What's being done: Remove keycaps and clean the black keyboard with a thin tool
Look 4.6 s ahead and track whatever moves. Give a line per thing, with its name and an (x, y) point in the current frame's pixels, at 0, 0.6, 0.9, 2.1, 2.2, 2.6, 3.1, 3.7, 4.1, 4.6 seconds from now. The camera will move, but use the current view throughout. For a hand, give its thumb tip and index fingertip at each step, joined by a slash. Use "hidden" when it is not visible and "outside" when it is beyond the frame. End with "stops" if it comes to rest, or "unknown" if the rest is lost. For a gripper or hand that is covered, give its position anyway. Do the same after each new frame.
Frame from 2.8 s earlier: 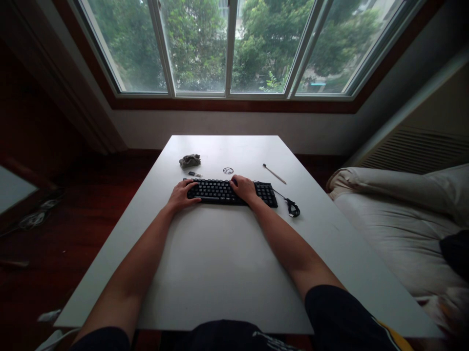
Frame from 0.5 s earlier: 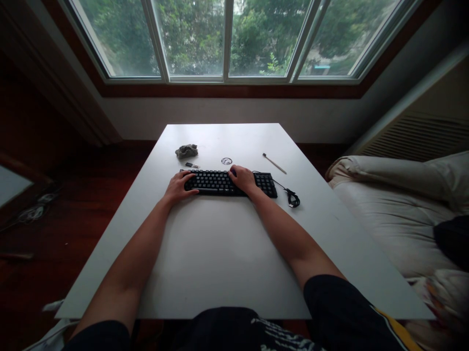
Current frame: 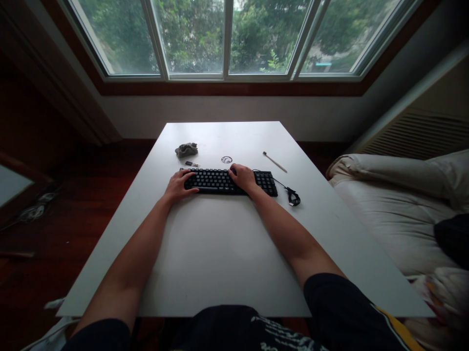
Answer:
small purple cleaning cloth: (232, 172) (232, 171) (232, 172) (232, 172) (232, 171) (232, 171) (224, 175) (218, 179) (227, 174) (213, 183)
right hand: (230, 171)/(231, 171) (230, 171)/(231, 170) (230, 171)/(231, 171) (230, 171)/(231, 171) (230, 171)/(231, 171) (230, 171)/(231, 171) (223, 176)/(223, 175) (216, 182)/(217, 182) (228, 172)/(230, 172) (212, 185)/(214, 184)

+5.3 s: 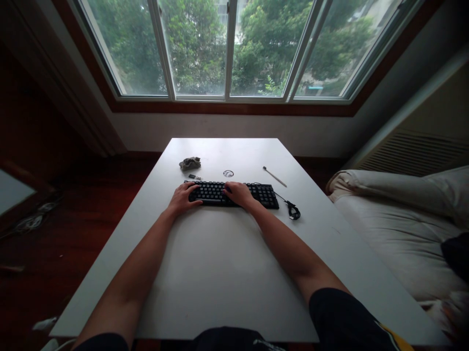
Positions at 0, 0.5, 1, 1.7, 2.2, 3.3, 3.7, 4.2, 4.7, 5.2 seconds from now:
small purple cleaning cloth: (225, 189) (227, 189) (242, 182) (245, 181) (240, 184) (254, 183) (248, 185) (252, 189) (246, 188) (253, 187)
right hand: (225, 190)/(226, 190) (229, 192)/(226, 192) (243, 182)/(242, 183) (245, 181)/(244, 180) (238, 185)/(237, 184) (254, 184)/(251, 183) (247, 185)/(244, 184) (253, 193)/(251, 190) (249, 191)/(243, 190) (254, 193)/(253, 188)

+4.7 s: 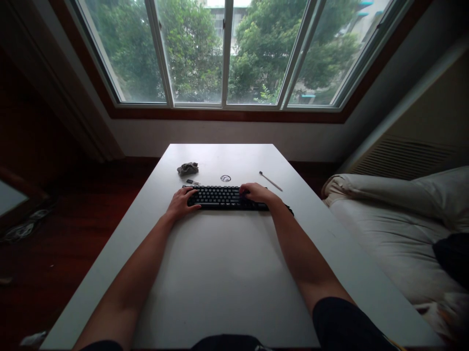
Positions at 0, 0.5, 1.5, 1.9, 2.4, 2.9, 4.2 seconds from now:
right hand: (246, 196)/(240, 194) (251, 197)/(250, 193) (256, 196)/(251, 194) (247, 198)/(241, 196) stops

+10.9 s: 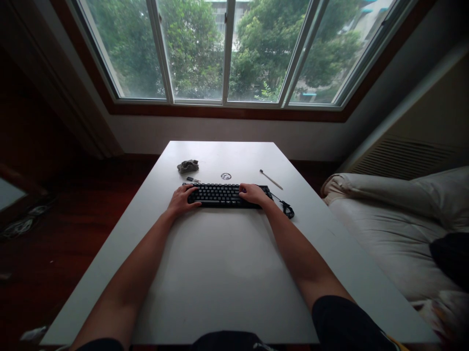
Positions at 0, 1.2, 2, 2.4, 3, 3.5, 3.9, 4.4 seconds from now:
small purple cleaning cloth: (243, 190) (242, 190) (241, 187) (249, 187) (238, 186) (244, 188) (259, 177) (270, 177)
right hand: (241, 194)/(240, 193) (241, 193)/(241, 192) (242, 190)/(239, 188) (252, 182)/(250, 181) (241, 189)/(236, 188) (249, 193)/(242, 192) (260, 180)/(258, 178) (273, 175)/(271, 175)

